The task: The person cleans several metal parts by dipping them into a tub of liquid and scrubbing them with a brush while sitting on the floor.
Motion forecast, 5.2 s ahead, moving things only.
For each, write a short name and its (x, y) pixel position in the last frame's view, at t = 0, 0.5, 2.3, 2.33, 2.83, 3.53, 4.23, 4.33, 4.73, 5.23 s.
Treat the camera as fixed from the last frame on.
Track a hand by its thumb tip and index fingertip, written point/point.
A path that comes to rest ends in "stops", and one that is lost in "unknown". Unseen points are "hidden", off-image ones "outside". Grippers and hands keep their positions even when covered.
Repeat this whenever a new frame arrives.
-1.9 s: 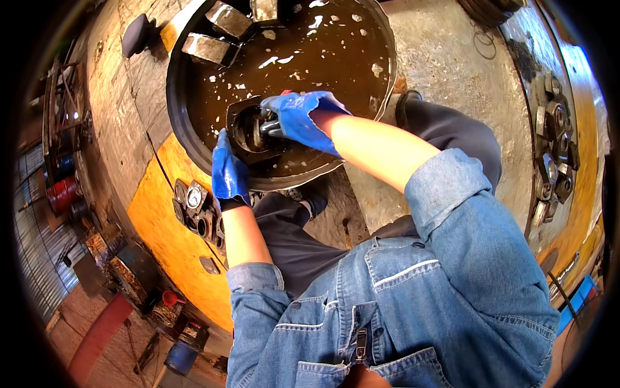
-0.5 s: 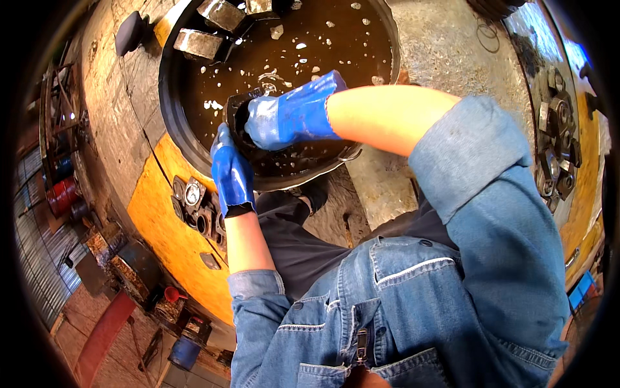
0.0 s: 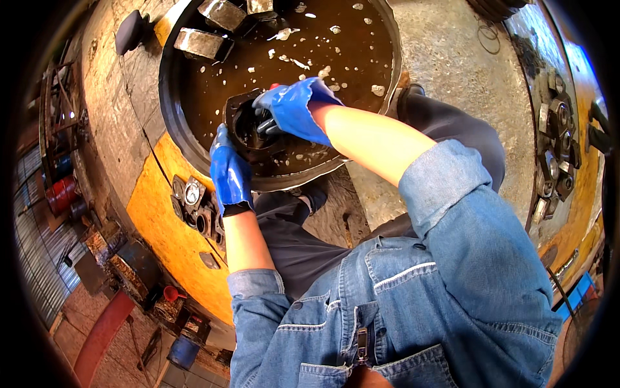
brush with red-tipped black handle: (266, 104) (265, 112) (257, 113) (258, 112) (243, 115) (265, 145) (273, 100) (269, 101) (257, 122) (276, 130)
left hand: (233, 138)/(233, 127) (232, 146)/(226, 130) (230, 141)/(225, 129) (231, 136)/(228, 125) (220, 132)/(233, 122) (222, 130)/(236, 119) (223, 129)/(235, 121) (224, 127)/(234, 118) (227, 118)/(240, 115) (235, 116)/(244, 112)
right hand: (262, 126)/(253, 111) (254, 130)/(260, 113) (247, 117)/(254, 99) (247, 113)/(253, 99) (251, 130)/(259, 123) (265, 138)/(266, 134) (263, 88)/(261, 96) (258, 91)/(256, 99) (267, 129)/(268, 124) (270, 127)/(267, 120)

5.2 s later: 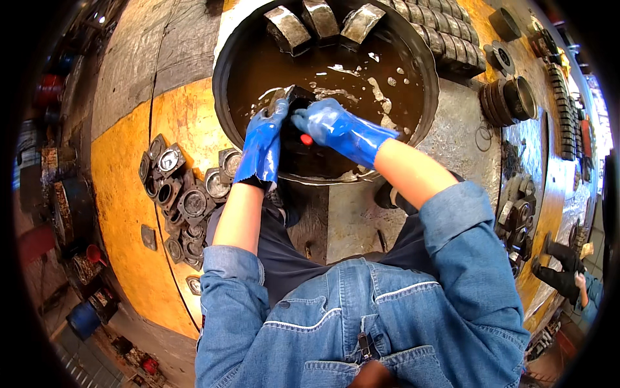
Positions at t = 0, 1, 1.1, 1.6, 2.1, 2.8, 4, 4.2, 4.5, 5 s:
brush with red-tipped black handle: (304, 134) (319, 103) (327, 100) (309, 108) (321, 105) (313, 115) (319, 119) (324, 107) (335, 113) (368, 94)
left hand: (284, 102)/(285, 104) (291, 100)/(295, 100) (294, 99)/(297, 99) (295, 100)/(297, 100) (296, 98)/(301, 98) (299, 98)/(302, 100) (299, 98)/(300, 93) (298, 97)/(300, 95) (300, 100)/(301, 97) (301, 97)/(305, 89)
right hand: (302, 128)/(301, 122) (313, 117)/(322, 108) (315, 114)/(323, 111) (314, 123)/(315, 112) (320, 115)/(325, 107) (322, 126)/(322, 118) (323, 121)/(322, 112) (324, 111)/(322, 103) (325, 125)/(334, 122) (357, 91)/(352, 94)

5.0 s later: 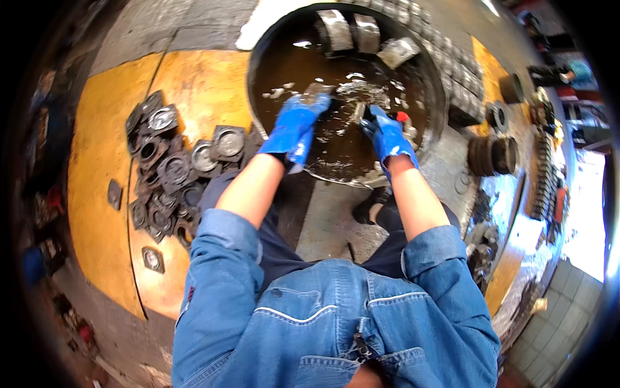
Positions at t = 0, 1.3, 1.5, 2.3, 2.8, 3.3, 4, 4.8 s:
square metal bearing housing with round bore: (318, 101) (348, 117) (334, 124) (336, 123) (362, 122) (362, 122) (362, 122) hidden
brush with red-tipped black handle: (380, 115) (376, 118) (373, 121) (369, 119) (370, 98) (351, 104) (377, 95) (388, 112)
left hand: (323, 99)/(327, 93) (341, 122)/(332, 96) (324, 89)/(324, 87) (308, 70)/(325, 76) (286, 64)/(308, 64) (286, 69)/(313, 64) (322, 71)/(350, 85) (327, 85)/(353, 96)
right hand: (371, 110)/(365, 112) (374, 114)/(367, 118) (363, 116)/(363, 128) (359, 119)/(361, 128) (366, 92)/(356, 89) (347, 98)/(337, 96) (363, 99)/(356, 97) (374, 110)/(377, 113)

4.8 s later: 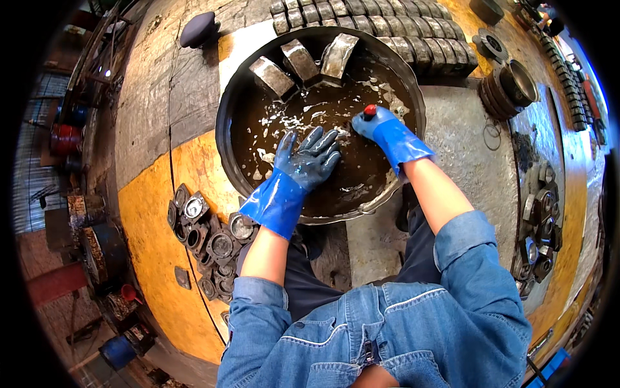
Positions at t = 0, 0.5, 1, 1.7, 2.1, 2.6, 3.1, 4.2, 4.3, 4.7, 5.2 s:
brush with red-tipped black handle: (368, 115) (324, 129) (344, 111) (331, 138) (333, 134) (366, 113) (339, 147) (350, 125) (369, 112) (366, 111) (361, 114)
left hand: (288, 132)/(319, 125) (314, 127)/(328, 122) (305, 132)/(325, 128) (314, 150)/(293, 133) (325, 144)/(316, 129) (330, 150)/(306, 129) (322, 150)/(308, 128) (335, 160)/(330, 128) (334, 159)/(331, 128) (329, 163)/(331, 133) (326, 156)/(327, 147)
right hand: (352, 122)/(360, 121) (317, 122)/(315, 125) (335, 106)/(329, 111) (325, 139)/(319, 139) (327, 139)/(328, 137) (353, 121)/(357, 121) (333, 142)/(336, 145) (351, 117)/(351, 122) (356, 111)/(358, 119) (346, 126)/(350, 128) (354, 116)/(352, 124)

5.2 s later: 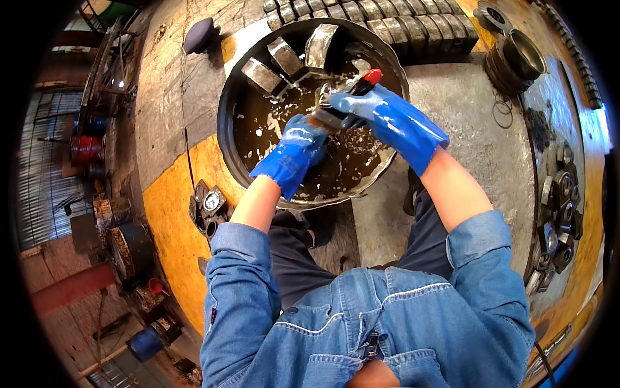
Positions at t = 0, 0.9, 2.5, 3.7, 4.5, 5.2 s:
brush with red-tipped black handle: (344, 99) (321, 106) (353, 100) (319, 120) (339, 106) (312, 102)
left hand: (323, 142)/(325, 133) (326, 129)/(329, 120) (322, 135)/(330, 124) (335, 147)/(338, 129) (305, 167)/(277, 142) (306, 179)/(283, 160)
right hand: (335, 102)/(338, 109) (323, 111)/(330, 108) (344, 109)/(350, 111) (317, 123)/(315, 125) (333, 107)/(332, 115) (311, 117)/(323, 110)

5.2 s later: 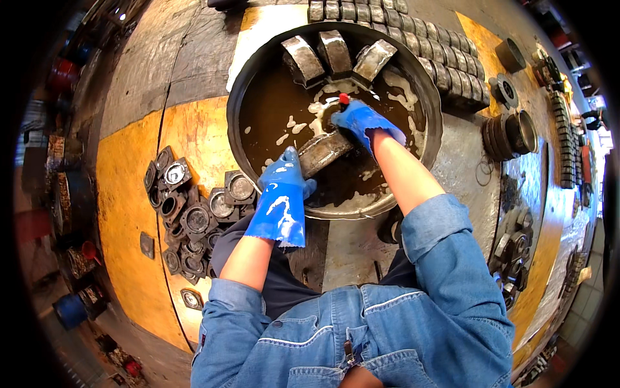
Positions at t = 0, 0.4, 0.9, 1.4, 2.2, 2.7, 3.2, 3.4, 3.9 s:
square metal bearing housing with round bore: (323, 152) (313, 151) (321, 158) (329, 159) (338, 162) (340, 156) (344, 160) (345, 159) (319, 156)
brush with red-tipped black handle: (339, 108) (320, 116) (345, 161) (364, 106) (347, 118) (359, 107) (368, 118) (391, 117) (354, 122)
left hand: (311, 184)/(289, 155) (304, 180)/(286, 156) (298, 138)/(295, 129) (319, 145)/(329, 141) (338, 151)/(338, 158) (345, 151)/(348, 154) (343, 148)/(346, 155) (339, 145)/(346, 149) (294, 138)/(305, 147)
right hand: (334, 121)/(344, 119) (325, 128)/(334, 126) (345, 173)/(352, 169) (357, 103)/(354, 105) (339, 128)/(347, 126) (346, 108)/(343, 114) (357, 124)/(364, 125) (386, 112)/(382, 115) (347, 122)/(348, 123)

